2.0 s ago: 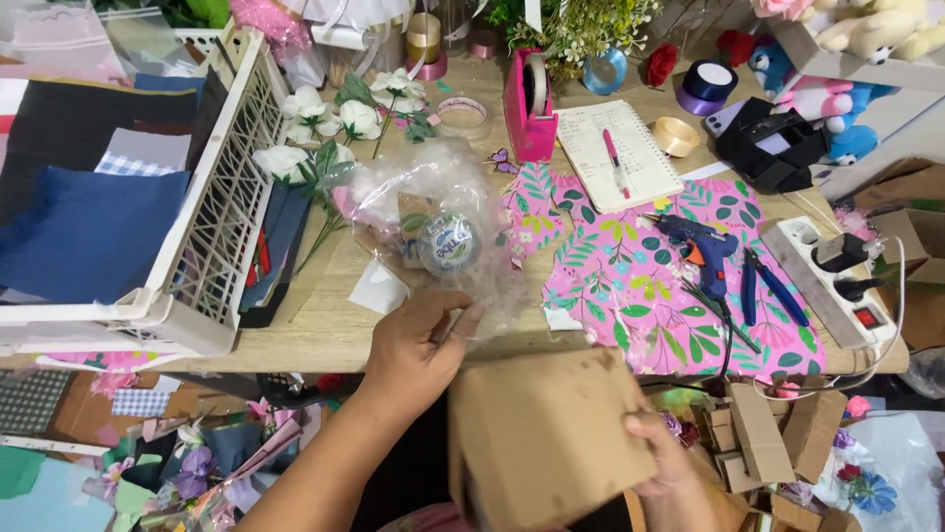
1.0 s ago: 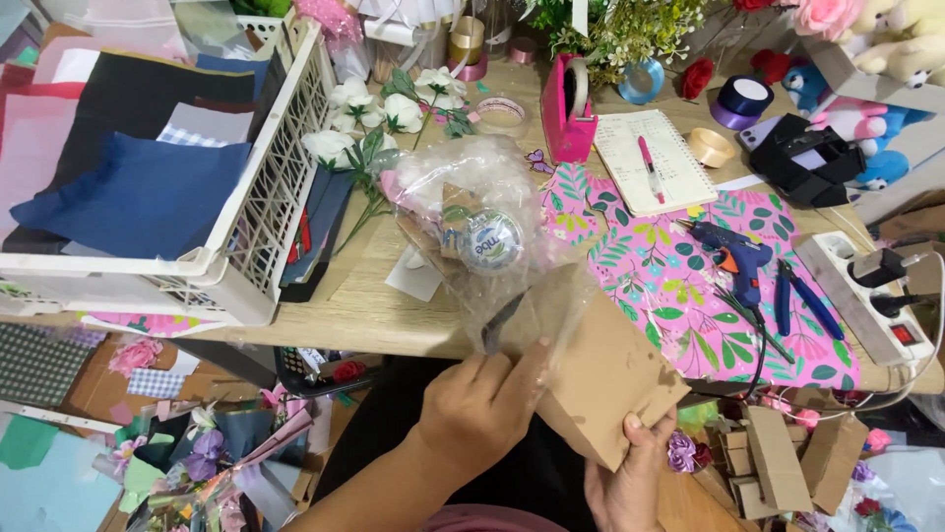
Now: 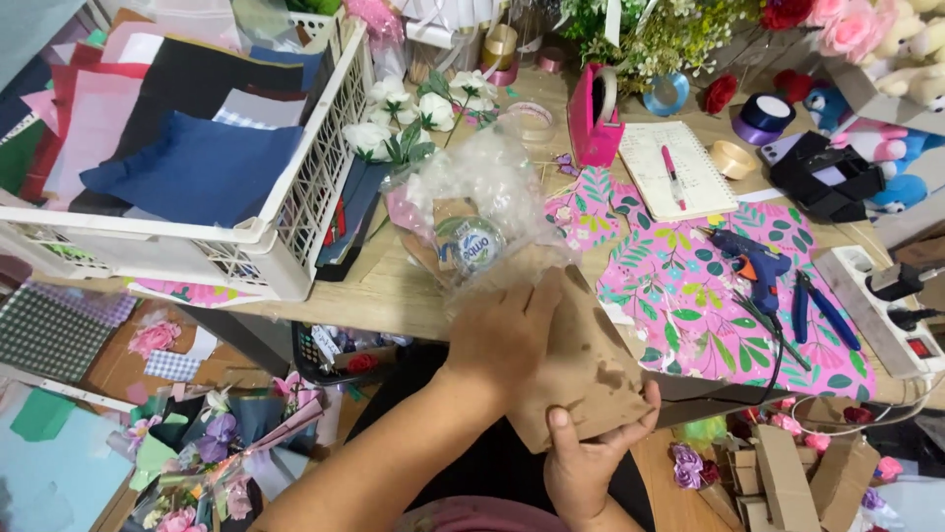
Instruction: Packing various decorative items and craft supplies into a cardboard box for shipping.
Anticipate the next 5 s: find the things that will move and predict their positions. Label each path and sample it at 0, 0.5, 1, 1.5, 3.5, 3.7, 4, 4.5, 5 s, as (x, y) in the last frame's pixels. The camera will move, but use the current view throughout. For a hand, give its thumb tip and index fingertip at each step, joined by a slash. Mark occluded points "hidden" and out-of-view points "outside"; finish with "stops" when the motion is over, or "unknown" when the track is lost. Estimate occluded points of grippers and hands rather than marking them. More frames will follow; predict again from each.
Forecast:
folded brown cardboard: (579, 355) (563, 348) (590, 304) (583, 292) hidden (357, 410) (502, 447) (497, 434) (470, 428)
clear plastic bag of scraps: (487, 244) (497, 266) (564, 258) (561, 269) hidden (314, 390) (494, 443) (495, 437) (470, 434)
green flower stems: (772, 330) (772, 330) (772, 330) (772, 330) (714, 299) (684, 275) (690, 298) (593, 432) hidden
left hand: (542, 295)/(551, 269) (579, 345)/(576, 302) (574, 348)/(553, 302) (580, 400)/(585, 399) unknown
right hand: (564, 408)/(654, 387) (542, 419)/(631, 388) (595, 362)/(695, 348) (599, 343)/(696, 322) (713, 310)/(721, 299) (688, 295)/(686, 277) (718, 298)/(762, 268) (624, 442)/(659, 402) (485, 454)/(486, 410)

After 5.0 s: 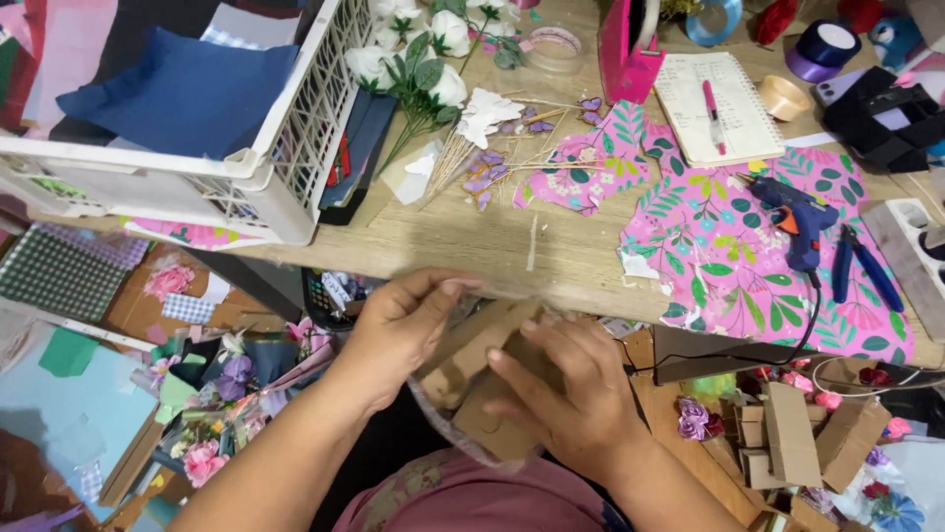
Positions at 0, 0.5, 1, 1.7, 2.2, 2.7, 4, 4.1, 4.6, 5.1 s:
folded brown cardboard: (480, 378) (487, 389) (522, 386) (802, 489) (784, 491) (744, 438) hidden hidden hidden hidden
clear plastic bag of scraps: (480, 384) (485, 385) (522, 385) (818, 494) (785, 493) (737, 441) hidden hidden (644, 397) (644, 397)
left hand: (454, 287)/(478, 285) (432, 289)/(453, 284) (483, 297)/(502, 289) (742, 416)/(768, 413) (797, 391)/(808, 357) (750, 327)/(754, 290) (741, 334)/(732, 298) (742, 334)/(732, 297) (751, 335)/(766, 323) (464, 204)/(451, 168)
right hand: (495, 405)/(498, 361) (538, 403)/(578, 343) (583, 411)/(612, 346) outside outside/(870, 515) (760, 460)/(784, 476) (578, 408)/(585, 408) (582, 414)/(588, 413) (765, 461)/(782, 460) (726, 266)/(736, 243)

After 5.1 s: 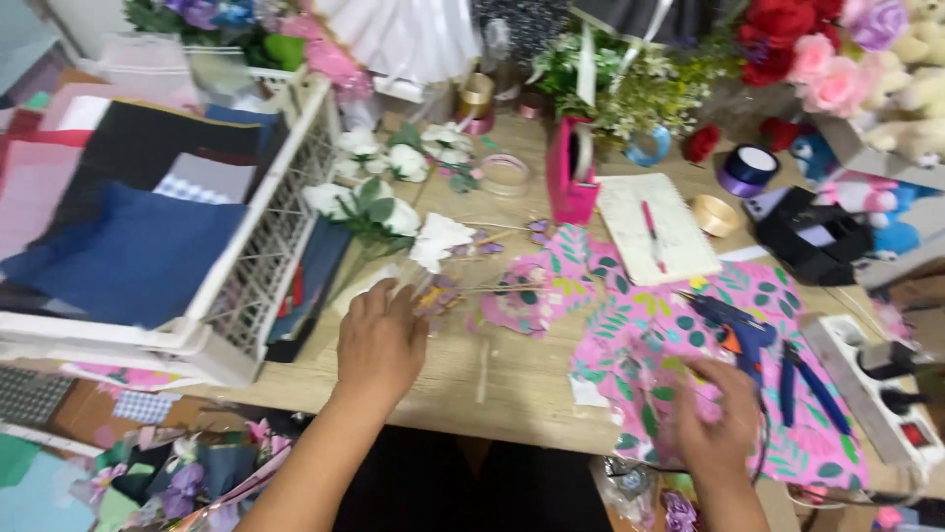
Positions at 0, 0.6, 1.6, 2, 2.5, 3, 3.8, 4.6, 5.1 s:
packet of yellow butterfly picks: (431, 254) (408, 267) (570, 281) (708, 258) (676, 301) stops
bunch of purple butterfly picks: (440, 296) (447, 307) (524, 304) (524, 304) (524, 304) (523, 289) (483, 373) (414, 318) (346, 311)
left hand: (425, 324)/(412, 289) (358, 307)/(366, 286) (511, 386)/(513, 371) (510, 386)/(513, 343) (440, 292)/(435, 281) (412, 295)/(412, 299) (467, 341)/(478, 351) (492, 371)/(504, 359) (452, 347)/(468, 348)
right hand: (681, 385)/(686, 364) (528, 308)/(525, 300) (538, 393)/(543, 377) (682, 351)/(697, 333) (592, 367)/(609, 325) (608, 357)/(615, 352) (526, 400)/(523, 396) (487, 399)/(482, 388) (511, 392)/(527, 375)

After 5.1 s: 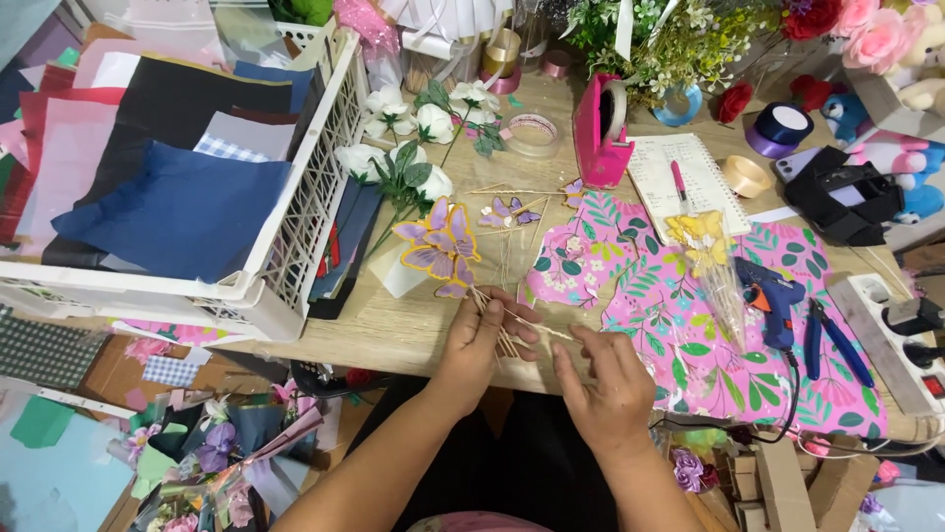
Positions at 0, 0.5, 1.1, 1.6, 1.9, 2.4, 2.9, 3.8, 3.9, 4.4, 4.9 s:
bunch of purple butterfly picks: (444, 251) (454, 260) (367, 251) (364, 233) (363, 234) (438, 242) (399, 256) (395, 260) (415, 262) (553, 273) (566, 295)
small purple butterfly pick: (573, 192) (573, 192) (573, 192) (574, 187) (527, 216) (478, 252) hidden hidden hidden hidden hidden
clear sleeve with small purple butterfly picks: (508, 220) (508, 220) (508, 220) (508, 220) (508, 220) (508, 220) (508, 220) (521, 274) (522, 283) (533, 293) (528, 299)
left hand: (497, 303)/(511, 304) (502, 314)/(515, 298) (432, 300)/(440, 291) (405, 301)/(422, 298) (407, 311)/(424, 311) (456, 321)/(473, 322) (428, 325)/(444, 321) (432, 322)/(437, 319) (439, 324)/(444, 323) (519, 335)/(503, 294) (514, 328)/(503, 319)
right hand: (556, 346)/(572, 329) (535, 359)/(532, 347) (525, 340)/(529, 325) (541, 212)/(540, 188) (540, 213)/(539, 209) (481, 309)/(494, 313) (537, 234)/(547, 244) (572, 251)/(579, 243) (577, 262)/(582, 245) (540, 365)/(554, 350) (567, 364)/(573, 360)

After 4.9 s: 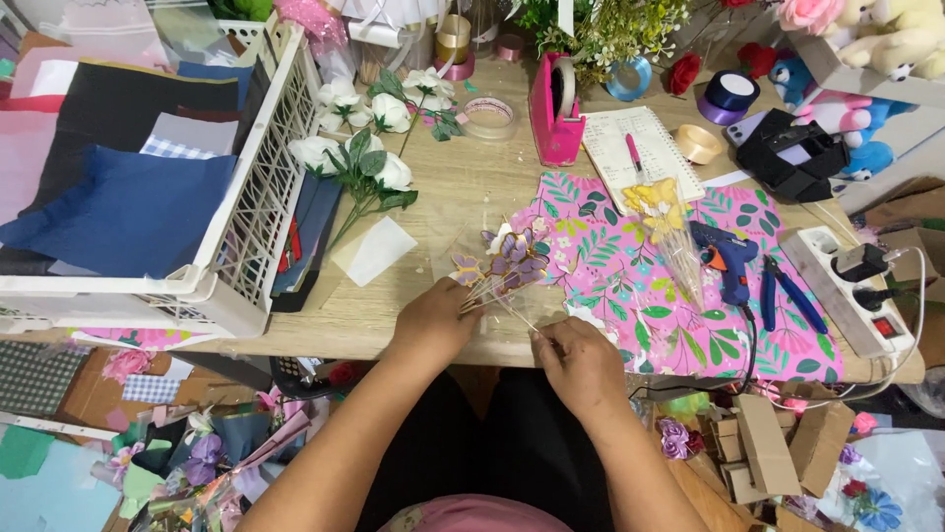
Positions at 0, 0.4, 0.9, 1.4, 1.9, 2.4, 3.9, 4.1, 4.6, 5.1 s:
bunch of purple butterfly picks: (509, 263) (512, 263) (511, 240) (536, 254) (551, 259) (539, 247) (464, 230) (466, 231) (466, 235) (468, 239)
left hand: (482, 310)/(472, 302) (478, 314)/(467, 301) (480, 291)/(472, 289) (518, 305)/(508, 307) (525, 313)/(516, 312) (519, 302)/(512, 296) (432, 276)/(428, 253) stops
right hand: (536, 340)/(542, 336) (557, 336)/(561, 334) (561, 332)/(565, 336) (551, 341)/(556, 347) (537, 339)/(541, 332) (556, 319)/(553, 324) (547, 322)/(545, 313) (540, 328)/(546, 309) (561, 346)/(560, 331) (523, 342)/(523, 335)

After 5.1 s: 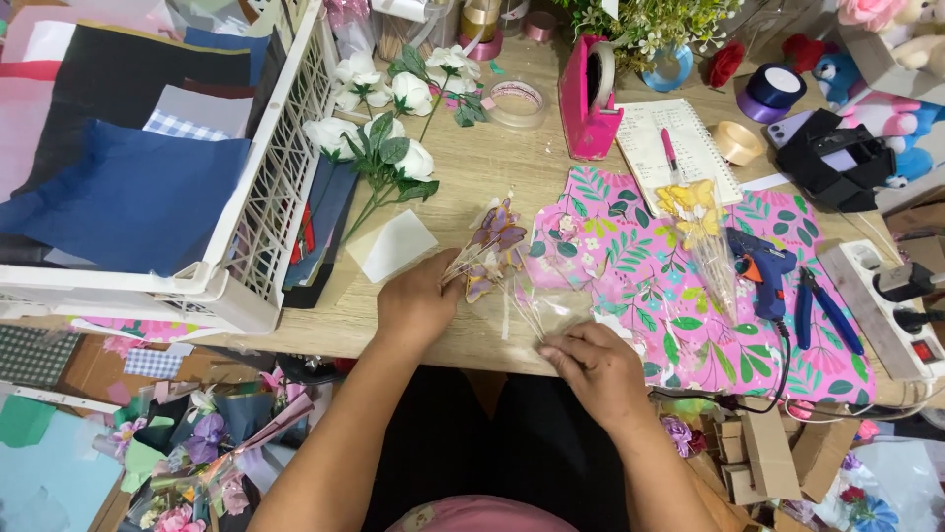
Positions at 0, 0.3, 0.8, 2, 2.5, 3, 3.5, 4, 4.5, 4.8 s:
bunch of purple butterfly picks: (495, 236) (495, 236) (449, 219) (569, 295) (574, 306) (586, 298) (699, 277) (698, 285) (686, 286) (629, 306)
clear sleeve with small purple butterfly picks: (517, 288) (520, 287) (524, 272) (524, 272) (524, 272) (524, 272) (524, 272) (525, 268) (529, 269) (532, 258)
left hand: (459, 280)/(454, 255) (458, 280)/(456, 254) (475, 280)/(492, 288) (595, 352)/(617, 339) (617, 349)/(636, 347) (635, 343)/(647, 343) (622, 341)/(615, 301) (596, 372)/(574, 291) (549, 338)/(556, 318) (523, 314)/(537, 299)
right hand: (548, 348)/(547, 341) (578, 329)/(585, 309) (587, 350)/(588, 329) (611, 383)/(605, 346) (624, 379)/(634, 349) (653, 380)/(664, 365) (730, 379)/(749, 357) (739, 384)/(750, 360) (728, 383)/(736, 357) (697, 389)/(695, 356)

